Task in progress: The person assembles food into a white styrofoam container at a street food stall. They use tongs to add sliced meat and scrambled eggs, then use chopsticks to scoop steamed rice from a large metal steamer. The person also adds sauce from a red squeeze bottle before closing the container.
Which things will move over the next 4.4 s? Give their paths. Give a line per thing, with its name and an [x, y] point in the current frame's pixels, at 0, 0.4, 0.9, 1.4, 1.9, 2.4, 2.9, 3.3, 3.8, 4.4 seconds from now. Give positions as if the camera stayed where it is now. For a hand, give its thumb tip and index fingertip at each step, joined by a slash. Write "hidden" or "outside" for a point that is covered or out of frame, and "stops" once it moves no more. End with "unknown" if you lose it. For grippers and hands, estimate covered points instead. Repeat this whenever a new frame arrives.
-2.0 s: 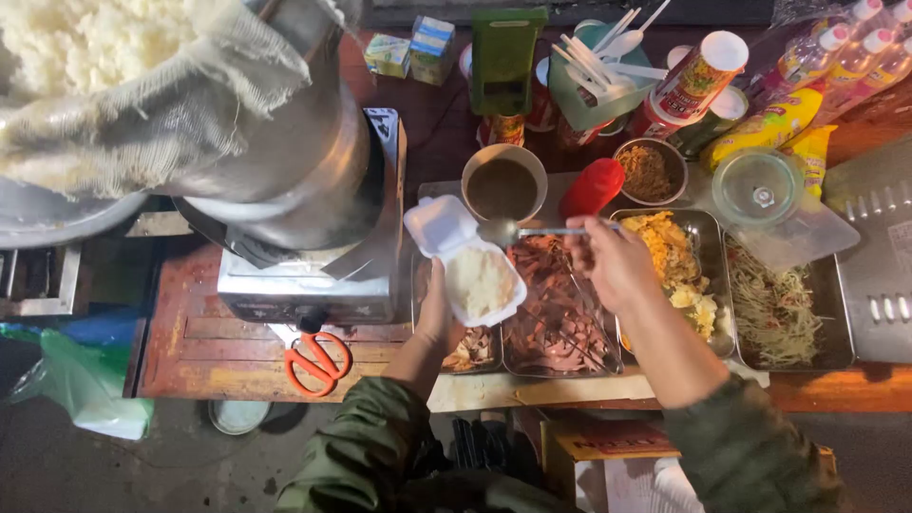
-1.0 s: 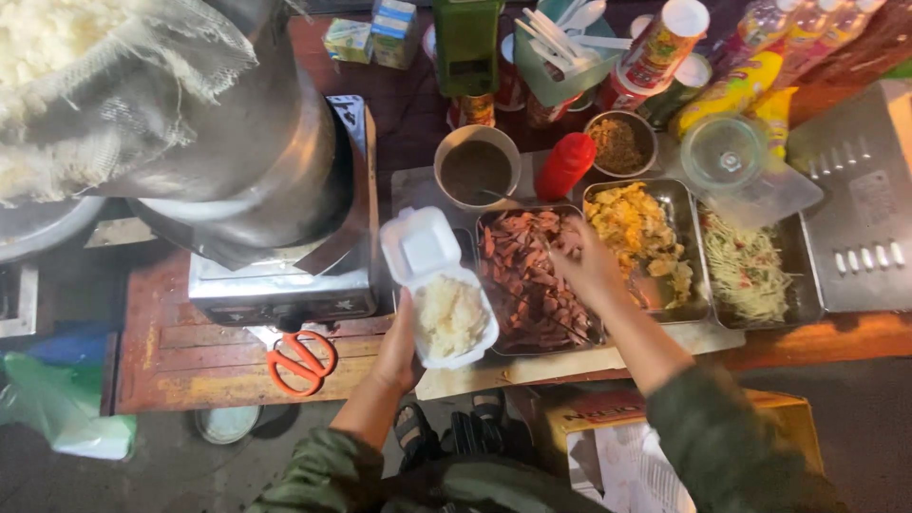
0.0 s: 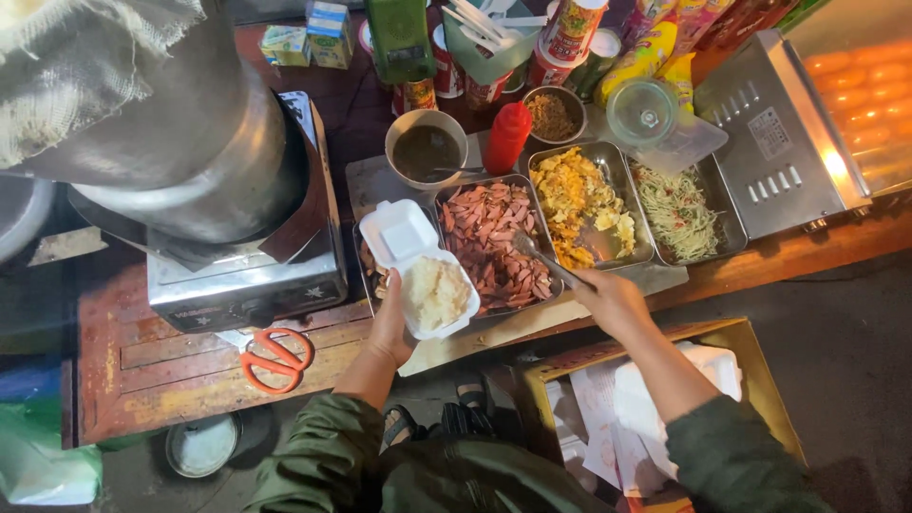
white styrofoam clamshell container: [419, 269] [435, 243] [438, 236] [432, 240] [431, 240] [429, 240] [421, 240] [424, 240] [403, 264] [380, 280]
metal tongs with black handles: [556, 266] [513, 284] [509, 294] [509, 302] [510, 297] [483, 300] [496, 276] [526, 279] [466, 349] [420, 397]
left hand: [385, 267]/[425, 282] [407, 241]/[452, 247] [447, 265]/[438, 255] [446, 265]/[435, 257] [427, 257]/[436, 261] [406, 253]/[425, 269] [394, 248]/[429, 257] [404, 248]/[438, 254] [376, 268]/[396, 280] [349, 289]/[399, 291]
right hand: [572, 290]/[573, 277] [562, 314]/[552, 289] [564, 315]/[552, 289] [570, 318]/[554, 288] [572, 310]/[565, 283] [550, 310]/[538, 286] [567, 284]/[551, 269] [592, 292]/[576, 272] [545, 338]/[536, 312] [526, 370]/[519, 340]

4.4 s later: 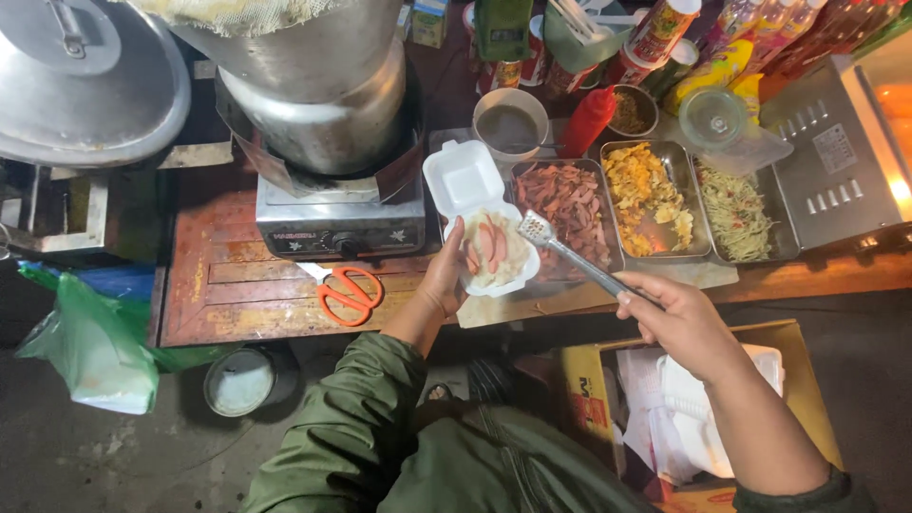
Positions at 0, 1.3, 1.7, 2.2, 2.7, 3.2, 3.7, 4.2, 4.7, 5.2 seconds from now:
white styrofoam clamshell container: [480, 218] [397, 284] [385, 281] [391, 278] [392, 281] [389, 284] [380, 279] [398, 268] [384, 286] [385, 276]
metal tongs with black handles: [584, 264] [519, 235] [493, 257] [471, 264] [587, 192] [518, 224] [520, 221] [491, 239] [517, 211] [485, 249]
left hand: [458, 218]/[490, 235] [369, 284]/[420, 296] [357, 288]/[407, 272] [403, 288]/[396, 283] [402, 288]/[416, 316] [380, 293]/[403, 287] [366, 284]/[395, 273] [383, 275]/[411, 277] [363, 293]/[386, 299] [358, 282]/[406, 276]
right hand: [625, 299]/[616, 277] [570, 242]/[552, 230] [544, 270]/[523, 254] [521, 274]/[500, 259] [630, 215]/[616, 205] [541, 247]/[537, 235] [568, 233]/[552, 223] [550, 256]/[527, 239] [536, 228]/[532, 219] [540, 263]/[519, 243]

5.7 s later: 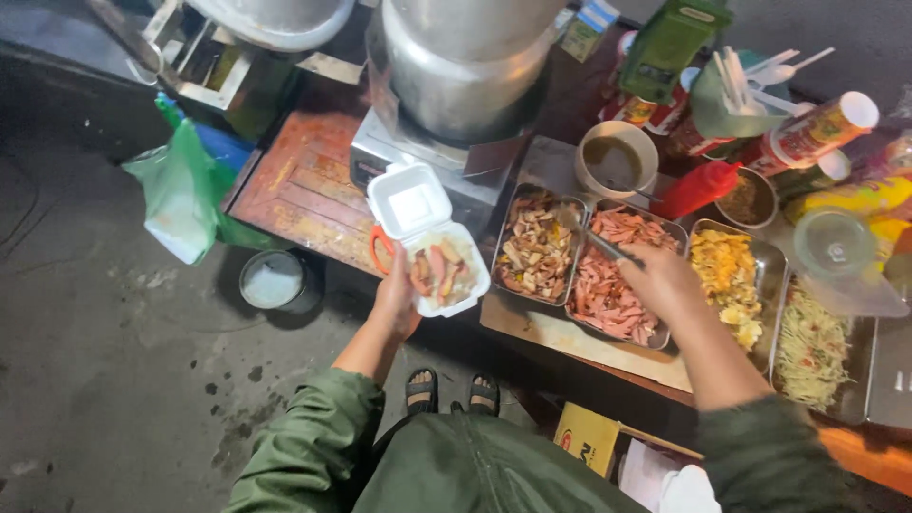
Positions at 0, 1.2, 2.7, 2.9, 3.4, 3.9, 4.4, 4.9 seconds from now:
white styrofoam clamshell container: [428, 237] [419, 240] [442, 237] [456, 239] [497, 245] [552, 228] [565, 227] [580, 217]
metal tongs with black handles: [604, 244] [598, 250] [622, 308] stops
red squeeze bottle: [695, 190] [695, 190] [695, 190] [695, 190] [703, 195] [773, 193] [702, 174] [731, 179]
left hand: [396, 241]/[428, 255] [388, 237]/[434, 247] [414, 238]/[441, 234] [431, 239]/[453, 230] [471, 243]/[502, 249] [524, 220]/[553, 239] [528, 210]/[568, 246] [542, 202]/[578, 235]
right hand: [619, 275]/[613, 259] [619, 277]/[616, 259] [622, 303]/[653, 273] [678, 213]/[699, 176] [729, 189]/[724, 194] [738, 231]/[757, 188] [635, 207]/[690, 164] [663, 209]/[713, 173]

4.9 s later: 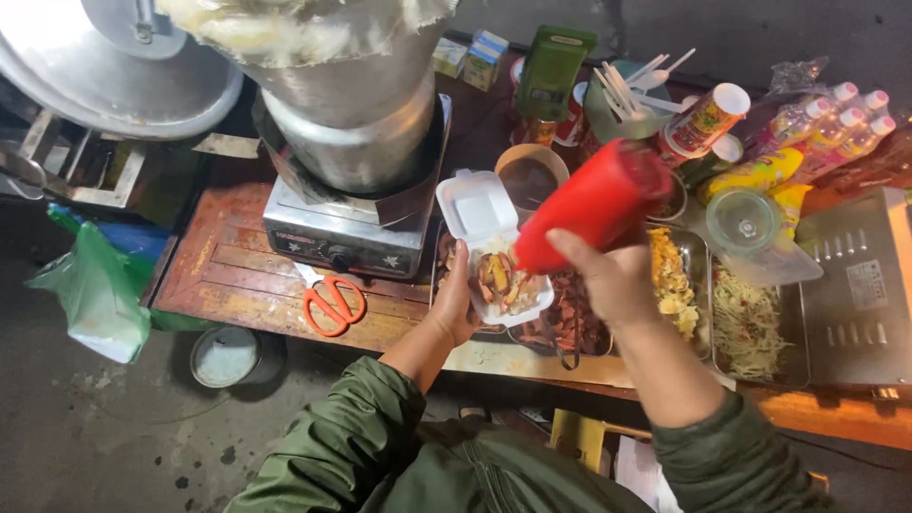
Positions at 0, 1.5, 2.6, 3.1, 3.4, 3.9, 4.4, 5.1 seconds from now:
white styrofoam clamshell container: [493, 248] [507, 234] [484, 247] [497, 243] [501, 240] [513, 235] [521, 234] [537, 247]
metal tongs with black handles: [563, 331] [563, 331] [563, 331] [649, 261] [685, 204] [676, 203] [693, 216] [626, 298]
red squeeze bottle: [591, 207] [638, 196] [604, 200] stops
left hand: [452, 242]/[498, 265] [467, 228]/[516, 241] [448, 231]/[500, 259] [470, 236]/[499, 243] [474, 232]/[502, 237] [485, 225]/[516, 233] [496, 220]/[531, 248] [504, 241]/[539, 261]
right hand: [543, 242]/[583, 199] [600, 222]/[635, 191] [559, 267]/[586, 234] [668, 290]/[670, 279] [695, 218]/[711, 202] [690, 220]/[700, 203] [704, 240]/[708, 228] [663, 339]/[661, 308]

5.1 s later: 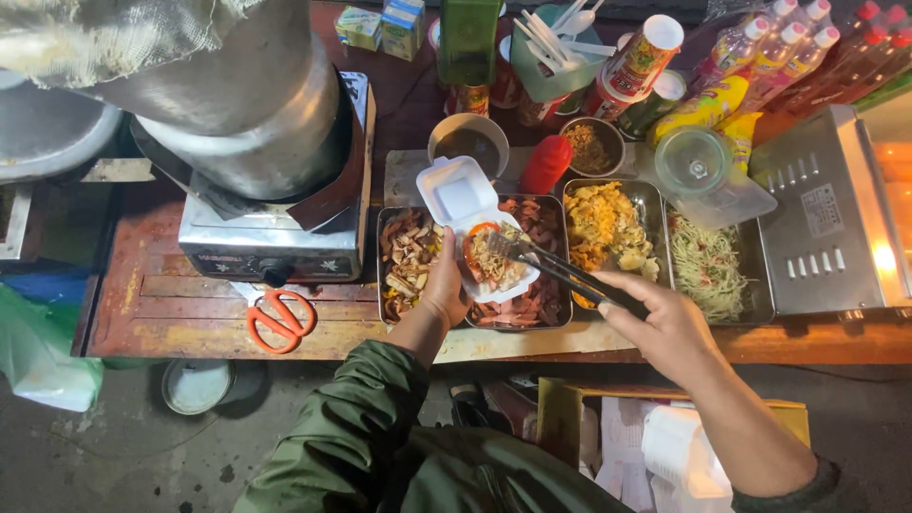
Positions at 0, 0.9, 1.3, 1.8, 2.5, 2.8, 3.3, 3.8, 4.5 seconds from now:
white styrofoam clamshell container: [476, 229] [470, 240] [494, 234] [491, 229] [472, 226] [476, 230] [449, 274] [427, 257] [168, 309]
metal tongs with black handles: [567, 274] [669, 288] [649, 281] [590, 277] [630, 271] [618, 298] hidden hidden [608, 278]
left hand: [438, 230]/[481, 243] [445, 233]/[483, 249] [472, 231]/[510, 236] [485, 235]/[496, 234] [434, 218]/[458, 229] [432, 221]/[462, 233] [383, 223]/[439, 235] [374, 214]/[425, 233] [121, 305]/[123, 306]
right hand: [605, 314]/[600, 281] [689, 311]/[696, 297] [694, 316]/[687, 293] [640, 312]/[624, 279] [636, 306]/[659, 297] [611, 283]/[641, 243] [476, 252]/[452, 246] [430, 284]/[415, 245] [465, 272]/[469, 269]

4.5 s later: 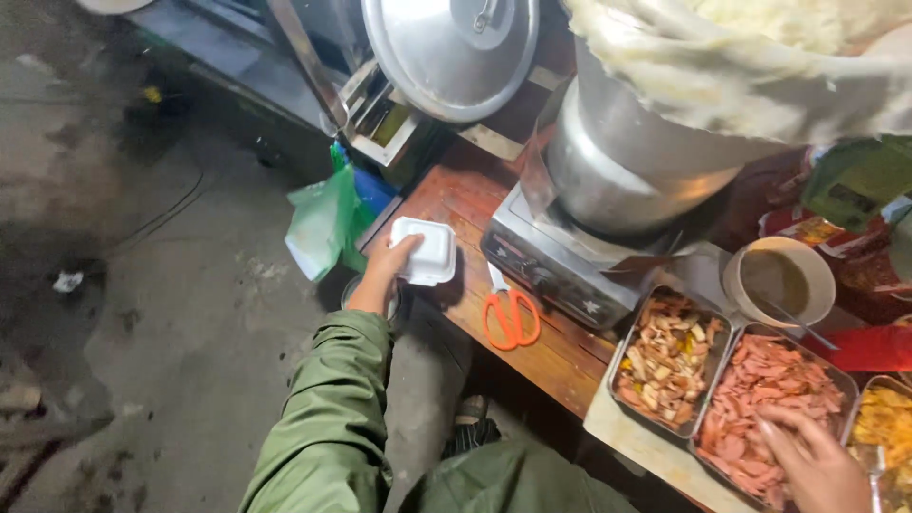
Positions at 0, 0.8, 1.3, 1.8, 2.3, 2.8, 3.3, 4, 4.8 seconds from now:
white styrofoam clamshell container: [423, 251] hidden hidden hidden [395, 231] stops
right hand: [763, 420]/[757, 415] outside outside outside outside outside outside outside unknown

